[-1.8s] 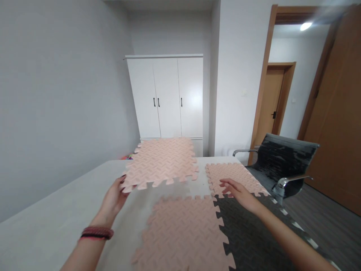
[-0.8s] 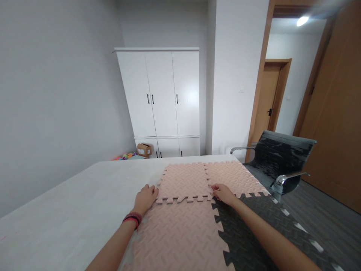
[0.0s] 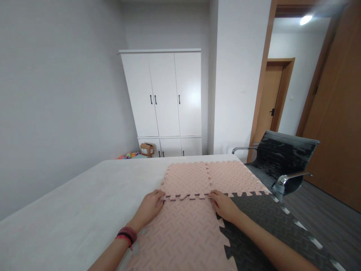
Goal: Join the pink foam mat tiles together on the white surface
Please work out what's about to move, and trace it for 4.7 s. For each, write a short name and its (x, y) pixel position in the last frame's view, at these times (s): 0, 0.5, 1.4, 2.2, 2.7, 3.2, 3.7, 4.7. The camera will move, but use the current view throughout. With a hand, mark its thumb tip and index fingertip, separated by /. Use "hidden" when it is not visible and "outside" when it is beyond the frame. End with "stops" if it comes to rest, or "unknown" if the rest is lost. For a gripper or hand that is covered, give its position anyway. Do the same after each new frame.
left hand: (161, 201)/(166, 197) (161, 204)/(168, 201) (170, 208)/(173, 201) (189, 210)/(193, 199) (192, 206)/(193, 203) (200, 206)/(199, 205) (207, 190)/(205, 188) (210, 186)/(212, 185)
right hand: (214, 201)/(207, 197) (215, 206)/(208, 197) (213, 205)/(207, 200) (212, 204)/(205, 197) (208, 204)/(201, 202) (214, 197)/(207, 189) (217, 195)/(214, 195) (212, 177)/(210, 177)

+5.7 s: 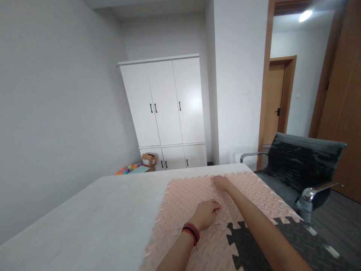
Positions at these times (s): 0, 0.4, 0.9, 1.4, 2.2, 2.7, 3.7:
left hand: (216, 211)/(223, 210) (216, 209)/(222, 209) (172, 190)/(168, 189) (172, 195)/(167, 197) (172, 197)/(167, 198) (172, 201)/(169, 202) (172, 203)/(169, 202)
right hand: (213, 185)/(213, 181) (209, 183)/(210, 180) (270, 187)/(267, 186) (272, 190)/(269, 190) unknown

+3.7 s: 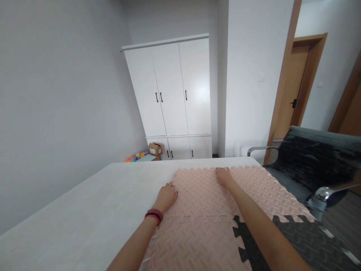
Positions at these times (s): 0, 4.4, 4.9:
dark grey foam mat tile: (288, 254) (360, 256) outside
right hand: (215, 175)/(216, 171) outside unknown

